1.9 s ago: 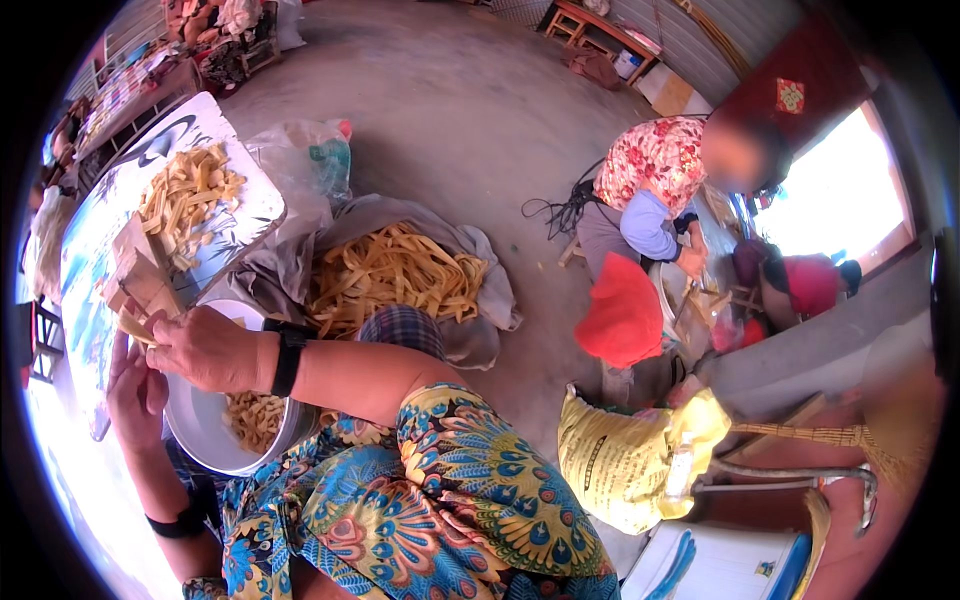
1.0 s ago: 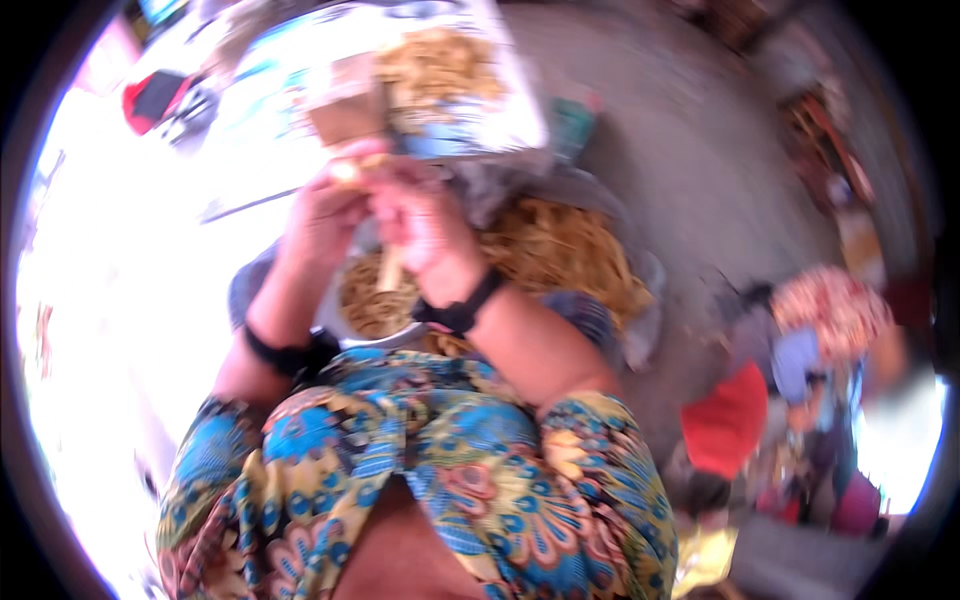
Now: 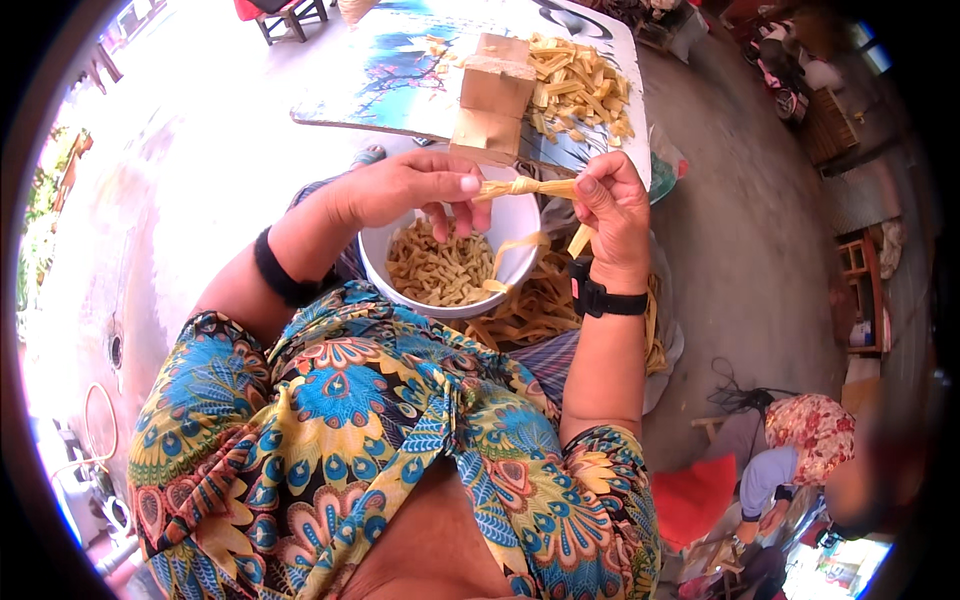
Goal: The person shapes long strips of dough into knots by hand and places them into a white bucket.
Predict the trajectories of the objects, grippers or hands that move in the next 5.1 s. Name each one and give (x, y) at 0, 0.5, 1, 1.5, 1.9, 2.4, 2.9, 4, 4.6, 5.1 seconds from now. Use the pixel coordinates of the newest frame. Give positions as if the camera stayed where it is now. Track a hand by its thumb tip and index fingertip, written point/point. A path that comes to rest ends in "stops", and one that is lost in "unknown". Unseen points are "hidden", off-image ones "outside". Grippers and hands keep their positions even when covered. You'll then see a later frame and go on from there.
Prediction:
pale yellow dough strip: (528, 186) (508, 197) (602, 154) (598, 161) (510, 153) (497, 149) (508, 155) (515, 188) (504, 174) (496, 130)
left hand: (482, 179)/(482, 206) (497, 189)/(496, 186) (541, 199)/(555, 186) (510, 187)/(539, 182) (495, 185)/(519, 168) (496, 149)/(516, 147) (510, 164)/(527, 155) (465, 187)/(475, 198) (496, 176)/(487, 173) (477, 121)/(472, 122)
right hand: (583, 177)/(592, 179) (508, 208)/(514, 197) (613, 149)/(600, 141) (584, 168)/(568, 164) (508, 187)/(499, 172) (507, 179)/(506, 176) (526, 164)/(528, 166) (556, 180)/(560, 174) (517, 175)/(521, 177) (514, 137)/(519, 137)

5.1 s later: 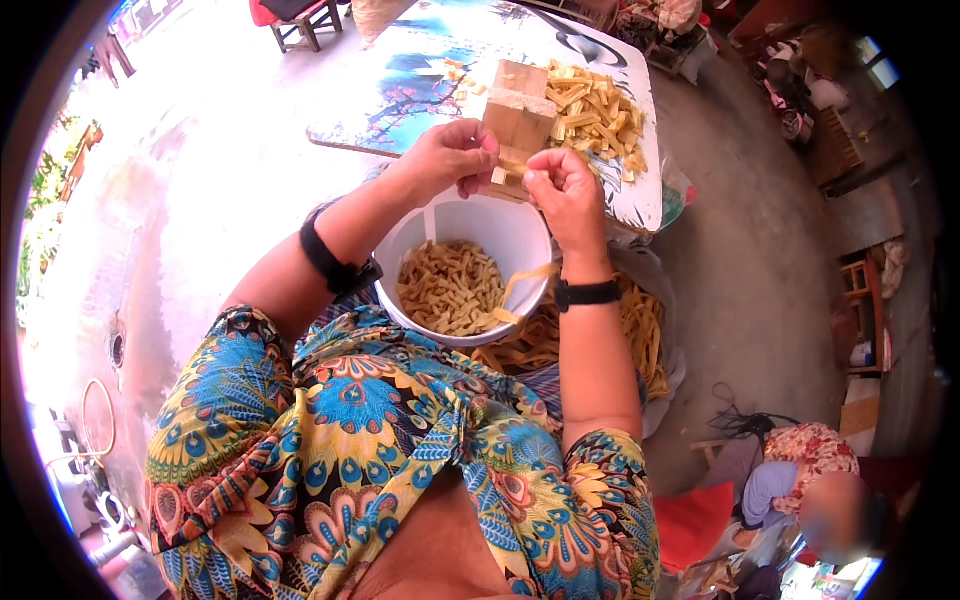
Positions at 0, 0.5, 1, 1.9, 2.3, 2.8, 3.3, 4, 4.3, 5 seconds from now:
pale yellow dough strip: (511, 165) (493, 252) hidden hidden hidden hidden hidden hidden hidden hidden
long pale yellow dough strip: (526, 274) (526, 274) (519, 265) (539, 257) (520, 241) (533, 197) (515, 191) (532, 200) (539, 210) (539, 240)
left hand: (494, 156)/(489, 156) (465, 213)/(462, 212) (509, 263)/(511, 252) (505, 254)/(507, 263) (484, 242)/(500, 241) (497, 227)/(526, 200) (504, 183)/(523, 176) (518, 214)/(537, 209) (529, 218)/(537, 227) (526, 234)/(529, 241)
right hand: (529, 172)/(533, 172) (529, 216)/(532, 217) (536, 254)/(534, 251) (596, 219)/(603, 206) (539, 239)/(539, 240) (538, 228)/(537, 221) (490, 245)/(499, 246) (508, 242)/(512, 233) (549, 215)/(548, 213) (539, 243)/(553, 236)

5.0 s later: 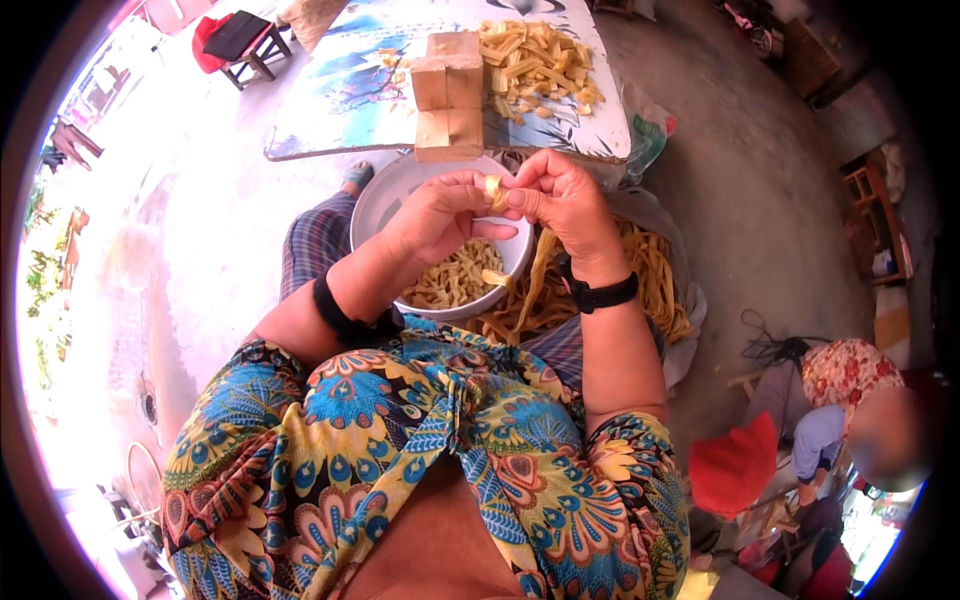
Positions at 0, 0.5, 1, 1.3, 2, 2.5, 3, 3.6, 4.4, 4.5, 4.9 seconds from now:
long pale yellow dough strip: (497, 193) (493, 188) (530, 188) (514, 190) (483, 148) (482, 124) (549, 142) (510, 142) (483, 134) (480, 136) (474, 152)
left hand: (494, 193)/(499, 199) (482, 191)/(478, 192) (478, 198)/(479, 211) (505, 202)/(515, 188) (441, 144)/(441, 144) (429, 120)/(425, 121) (416, 127)/(441, 115) (432, 168)/(475, 160) (487, 137)/(506, 121) (484, 138)/(502, 117) (459, 162)/(467, 150)
right hand: (508, 198)/(523, 188) (509, 196)/(521, 189) (567, 176)/(577, 174) (537, 179)/(546, 176) (515, 148)/(520, 149) (505, 123)/(514, 123) (551, 137)/(551, 132) (543, 129)/(547, 129) (514, 142)/(514, 147) (505, 137)/(508, 145) (482, 169)/(493, 167)

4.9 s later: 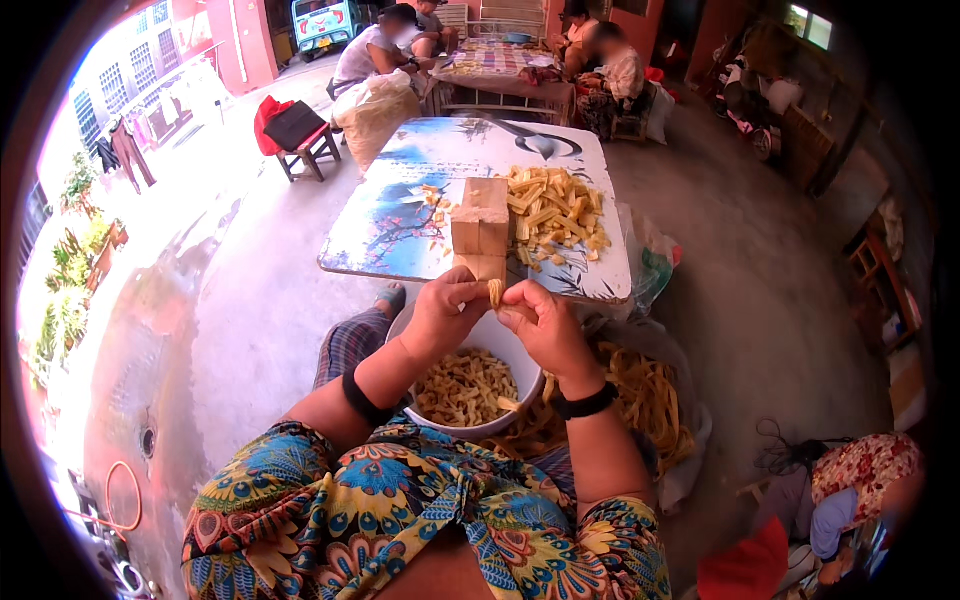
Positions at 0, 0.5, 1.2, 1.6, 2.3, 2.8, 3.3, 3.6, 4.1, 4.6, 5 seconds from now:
long pale yellow dough strip: (497, 292) (531, 311) (506, 310) (492, 260) (522, 280) (500, 265) (516, 277) (512, 297) (514, 297) (532, 302) (513, 305)
left hand: (484, 299)/(491, 290) (484, 317)/(482, 331) (492, 312)/(486, 307) (467, 261)/(463, 262) (459, 289)/(482, 282) (482, 280)/(518, 261) (515, 286)/(530, 266) (502, 306)/(496, 303) (500, 305)/(499, 302) (489, 313)/(490, 317) (497, 301)/(500, 303)
right hand: (502, 308)/(511, 306) (562, 296)/(566, 300) (519, 312)/(528, 310) (516, 260)/(521, 262) (548, 278)/(555, 275) (492, 302)/(490, 294) (525, 282)/(531, 285) (527, 307)/(536, 301) (528, 311)/(538, 306) (558, 302)/(568, 300) (517, 310)/(530, 307)

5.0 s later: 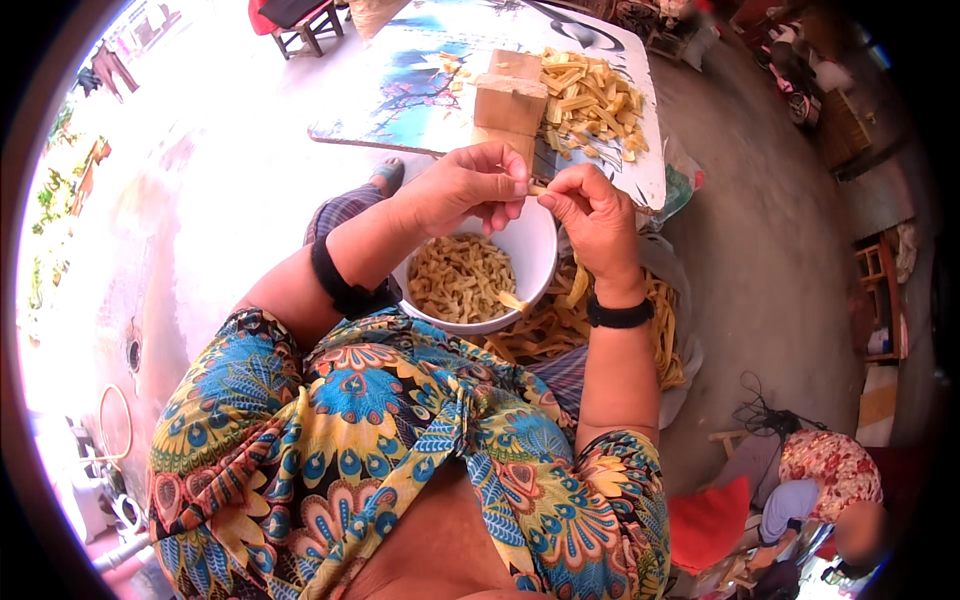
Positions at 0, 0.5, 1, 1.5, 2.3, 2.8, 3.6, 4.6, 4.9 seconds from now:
long pale yellow dough strip: (537, 190) (514, 145) (520, 175) (536, 152) (525, 161) (514, 196) (541, 197) (518, 173) (540, 177)
left hand: (519, 183)/(522, 186) (481, 139)/(476, 141) (499, 160)/(504, 148) (468, 169)/(520, 156) (527, 165)/(542, 143) (502, 199)/(496, 199) (515, 185)/(526, 196) (502, 171)/(506, 141) (468, 174)/(510, 162)
right hand: (541, 197)/(556, 195) (540, 153)/(548, 155) (535, 175)/(542, 175) (549, 178)/(553, 173) (543, 170)/(547, 171) (523, 207)/(539, 197) (557, 205)/(571, 199) (538, 172)/(544, 173) (571, 183)/(577, 174)

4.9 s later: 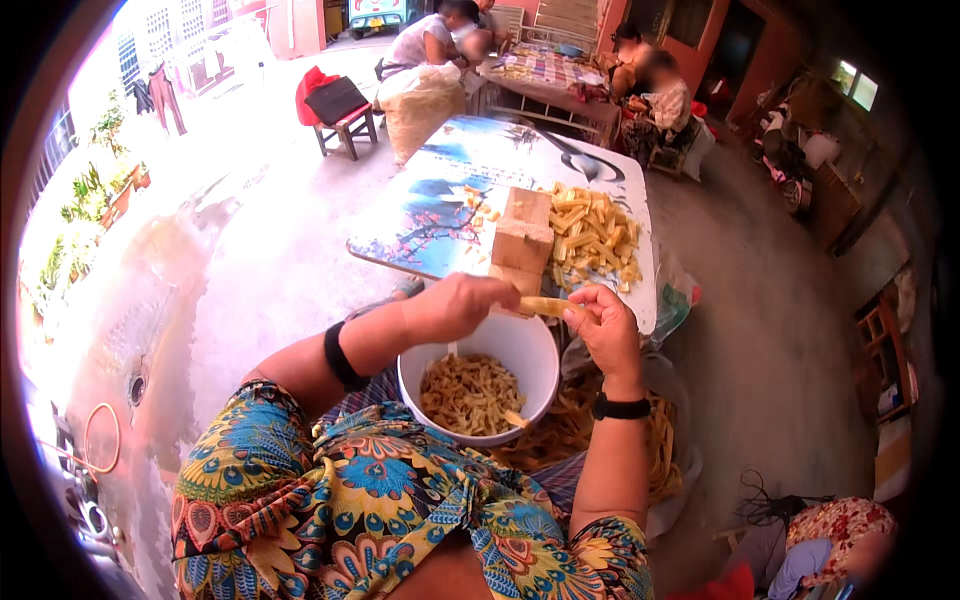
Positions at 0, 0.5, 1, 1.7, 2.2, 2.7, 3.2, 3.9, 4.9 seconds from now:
long pale yellow dough strip: (543, 306) (534, 294) (532, 291) (544, 327) (529, 322) (528, 316) (529, 279) (531, 311) (517, 294)
left hand: (484, 301)/(519, 292) (514, 311)/(543, 282) (538, 296)/(555, 281) (527, 334)/(519, 347) (505, 282)/(540, 311) (513, 315)/(512, 312) (489, 266)/(488, 264) (464, 301)/(485, 295) (514, 297)/(535, 287)
right hand: (568, 312)/(574, 303) (524, 322)/(519, 311) (553, 296)/(552, 295) (555, 326)/(561, 329) (553, 335)/(564, 328) (540, 320)/(546, 320) (541, 281)/(548, 285) (562, 319)/(565, 309) (537, 311)/(537, 310)

